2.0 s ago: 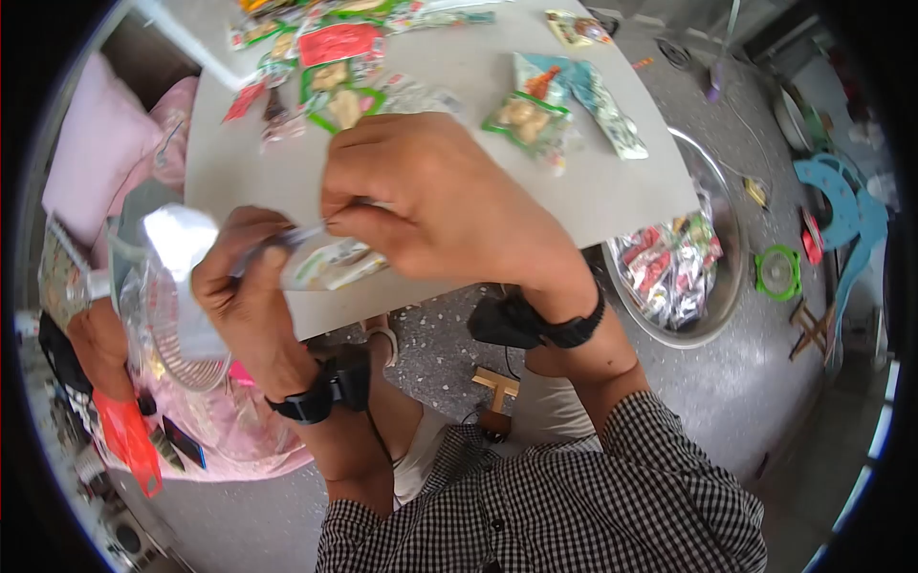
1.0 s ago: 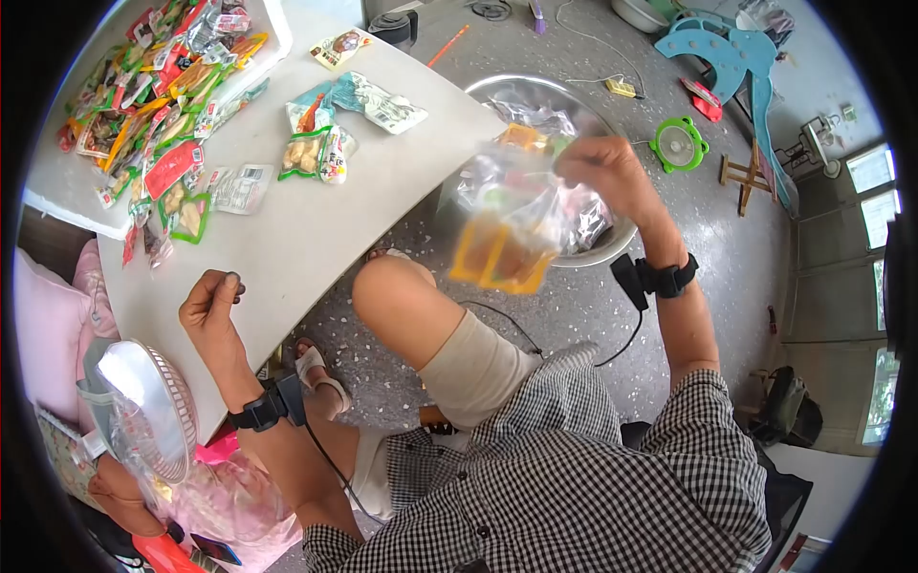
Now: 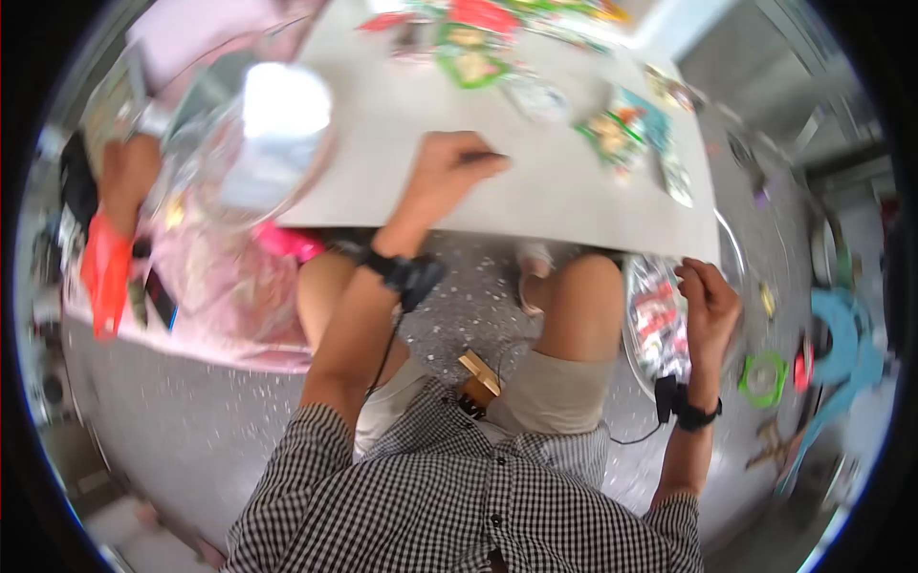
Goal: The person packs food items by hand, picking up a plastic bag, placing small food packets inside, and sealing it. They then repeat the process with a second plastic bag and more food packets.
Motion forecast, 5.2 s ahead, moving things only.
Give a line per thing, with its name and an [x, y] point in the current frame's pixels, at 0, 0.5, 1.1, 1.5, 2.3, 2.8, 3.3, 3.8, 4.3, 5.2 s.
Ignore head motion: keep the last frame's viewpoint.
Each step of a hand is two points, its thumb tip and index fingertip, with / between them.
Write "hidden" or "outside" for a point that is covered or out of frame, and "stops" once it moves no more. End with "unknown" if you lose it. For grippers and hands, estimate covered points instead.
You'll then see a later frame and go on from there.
clear zip bag: hidden [211, 163] [235, 157] [275, 79] [459, 88] [424, 74] [444, 81] [436, 89] [432, 106] [437, 104]
left hand: [502, 165]/[495, 168] [400, 138]/[405, 124] [358, 138]/[375, 130] [354, 141]/[384, 124] [451, 108]/[452, 105] [466, 120]/[465, 106] [485, 130]/[479, 110] [480, 135]/[473, 109] [486, 140]/[481, 118] [465, 132]/[462, 141]
right hand: [690, 275]/[685, 265] [257, 169]/[253, 145] [272, 174]/[282, 168] [376, 59]/[366, 62] [507, 112]/[493, 120] [484, 112]/[475, 105] [492, 109]/[480, 115] [485, 113]/[476, 119] [483, 112]/[481, 125] [476, 124]/[478, 137]

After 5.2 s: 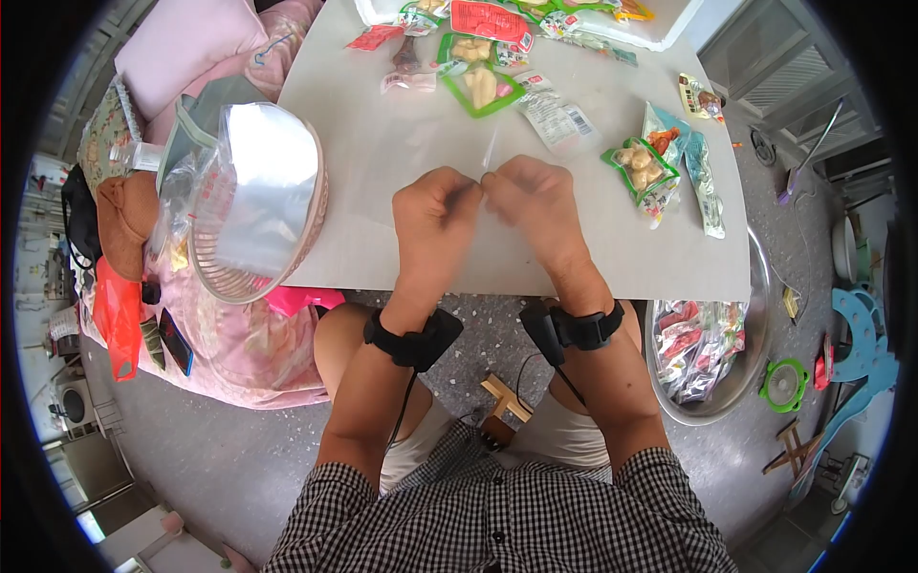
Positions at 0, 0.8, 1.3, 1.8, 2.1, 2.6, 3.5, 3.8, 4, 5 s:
clear zip bag: [438, 165] [496, 130] [502, 106] [495, 91] [476, 104] [468, 114] [460, 131] [466, 147] [470, 150] [462, 177]
green-edged snack packet: hidden hidden hidden hidden hidden outside [516, 13] [548, 55] [599, 79] [460, 216]
left hand: [474, 187]/[471, 197] [460, 190]/[465, 182] [414, 191]/[410, 166] [432, 203]/[430, 166] [419, 212]/[419, 207] [411, 204]/[410, 204] [414, 202]/[409, 204] [401, 205]/[406, 193] [403, 200]/[401, 202] [429, 213]/[426, 207]
right hand: [486, 179]/[490, 194] [514, 168]/[536, 188] [530, 169]/[539, 187] [532, 162]/[528, 151] [511, 176]/[513, 160] [580, 5]/[581, 16] [536, 34]/[537, 44] [592, 75]/[586, 76] [645, 91]/[630, 83] [480, 259]/[474, 253]

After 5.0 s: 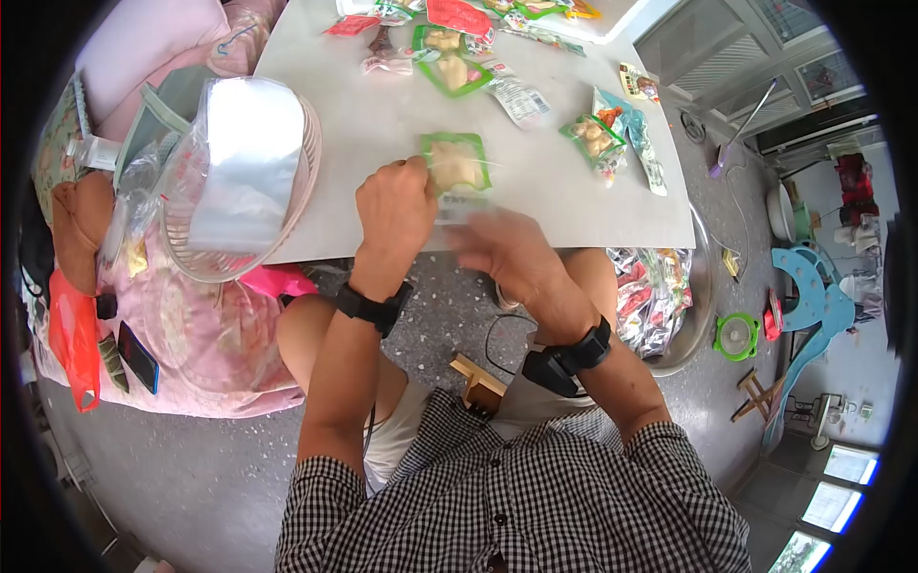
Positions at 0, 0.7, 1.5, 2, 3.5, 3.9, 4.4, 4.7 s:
clear zip bag: [452, 143] [429, 116] [423, 115] [429, 120] [421, 120] [410, 117] [421, 118] [429, 119]
green-edged snack packet: [456, 175] [413, 113] [408, 115] [412, 118] [406, 118] hidden hidden hidden
green-edged snack packet: [455, 73] [455, 73] [467, 80] [557, 162] [478, 182] [402, 119] [406, 116] [414, 114]
right hand: [481, 208]/[468, 208] [504, 106]/[502, 115] [490, 80]/[498, 86] [566, 111]/[559, 105] [505, 182]/[498, 184] [478, 157]/[472, 144] [470, 169]/[453, 157] [568, 77]/[555, 77]

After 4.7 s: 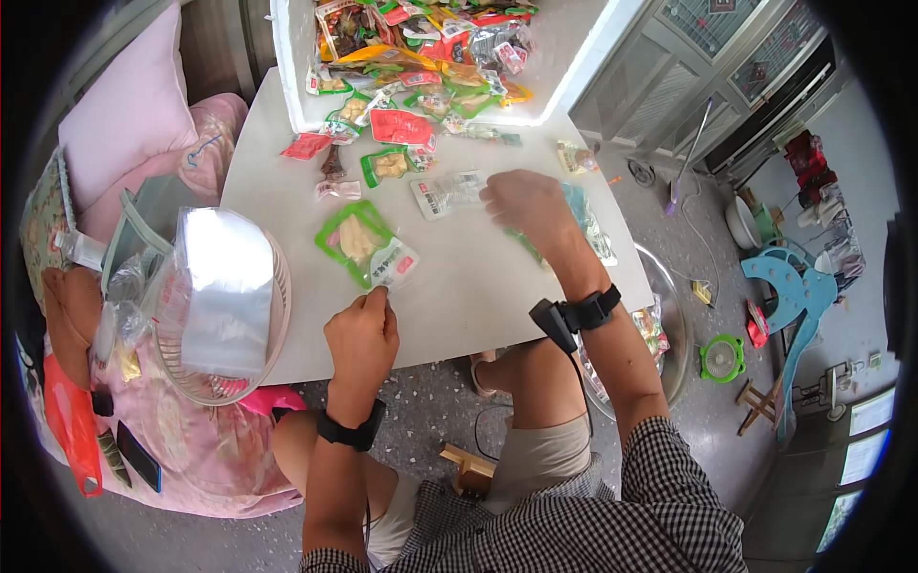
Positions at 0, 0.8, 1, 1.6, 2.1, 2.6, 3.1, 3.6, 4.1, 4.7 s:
green-edged snack packet: [367, 246] [362, 240] [360, 243] [360, 240] [358, 244] [362, 251] [361, 252] [361, 258] [356, 254] [344, 247]
green-edged snack packet: hidden [473, 103] [473, 103] [476, 106] [469, 118] [475, 207] [474, 200] [485, 256] [431, 315] [390, 280]
right hand: [499, 188]/[489, 188] [452, 142]/[452, 138] [466, 140]/[469, 140] [480, 126]/[481, 126] [491, 137]/[490, 124] [514, 225]/[512, 206] [495, 207]/[492, 185] [504, 251]/[495, 252] [445, 296]/[436, 299] [430, 310]/[419, 308]

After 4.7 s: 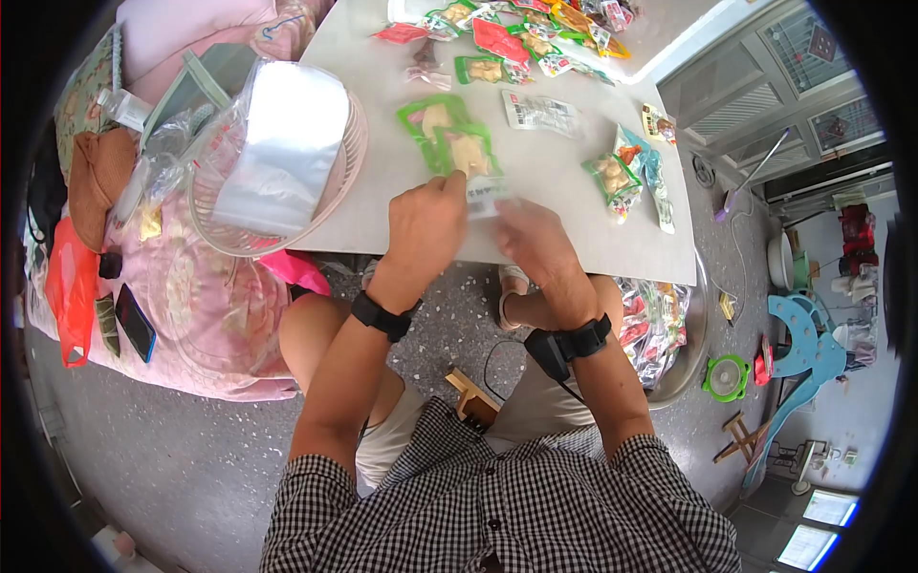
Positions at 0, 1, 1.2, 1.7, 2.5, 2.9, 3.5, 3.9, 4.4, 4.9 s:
clear zip bag: [459, 146] [507, 154] [527, 170] [531, 171] [547, 172] [534, 174] [533, 177] [558, 185] [574, 226] [692, 353]
green-edged snack packet: [472, 166] [510, 160] [528, 198] [534, 193] [549, 194] [536, 196] [537, 196] [563, 202] [569, 234] [687, 362]
left hand: [457, 199]/[458, 178] [472, 153]/[478, 132] [469, 137]/[464, 105] [507, 137]/[503, 118] [526, 126]/[528, 123] [491, 122]/[503, 124] [516, 149]/[517, 133] [542, 163]/[544, 151] [503, 161]/[514, 152] [523, 165]/[515, 180]
right hand: [504, 207]/[491, 205] [542, 167]/[539, 153] [572, 124]/[566, 114] [577, 135]/[572, 132] [593, 139]/[584, 127] [594, 140]/[583, 128] [585, 144]/[576, 133] [584, 171]/[583, 161] [632, 236]/[625, 225] [724, 354]/[719, 354]

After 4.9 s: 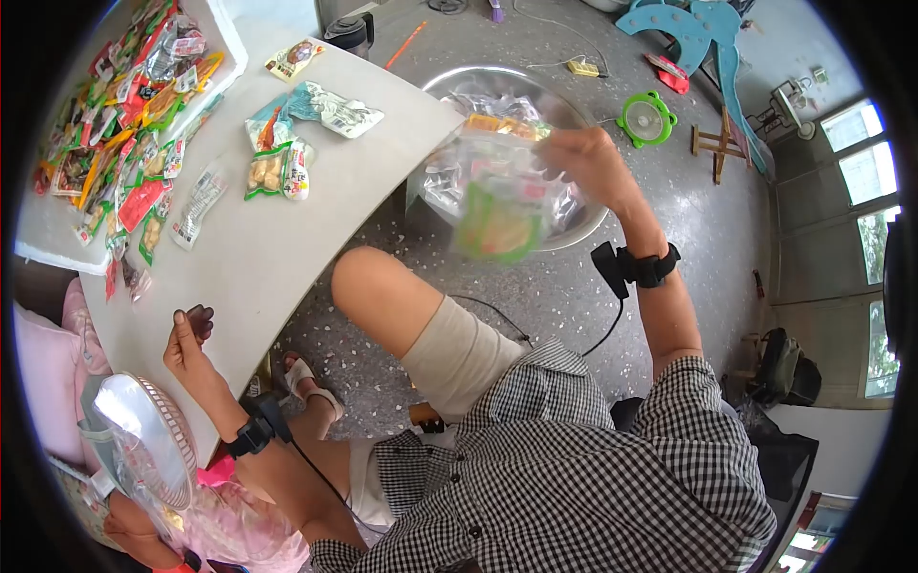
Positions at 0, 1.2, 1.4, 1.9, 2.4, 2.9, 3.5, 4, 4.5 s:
clear zip bag: hidden [143, 444] [143, 444] [146, 452] [106, 436] [146, 313] [176, 335] [173, 330] [160, 365]
left hand: [179, 312]/[199, 310] [180, 347]/[190, 341] [158, 381]/[147, 362] [179, 411]/[162, 389] [151, 398]/[155, 373] [145, 361]/[147, 344] [173, 328]/[171, 335] [160, 331]/[152, 311] [144, 412]/[126, 356]
right hand: [544, 155]/[542, 158] [154, 436]/[145, 431] [152, 476]/[139, 462] [177, 458]/[167, 441] [95, 399]/[102, 397] [168, 269]/[168, 280] [169, 309]/[170, 308] [168, 271]/[177, 266] [172, 312]/[189, 325]

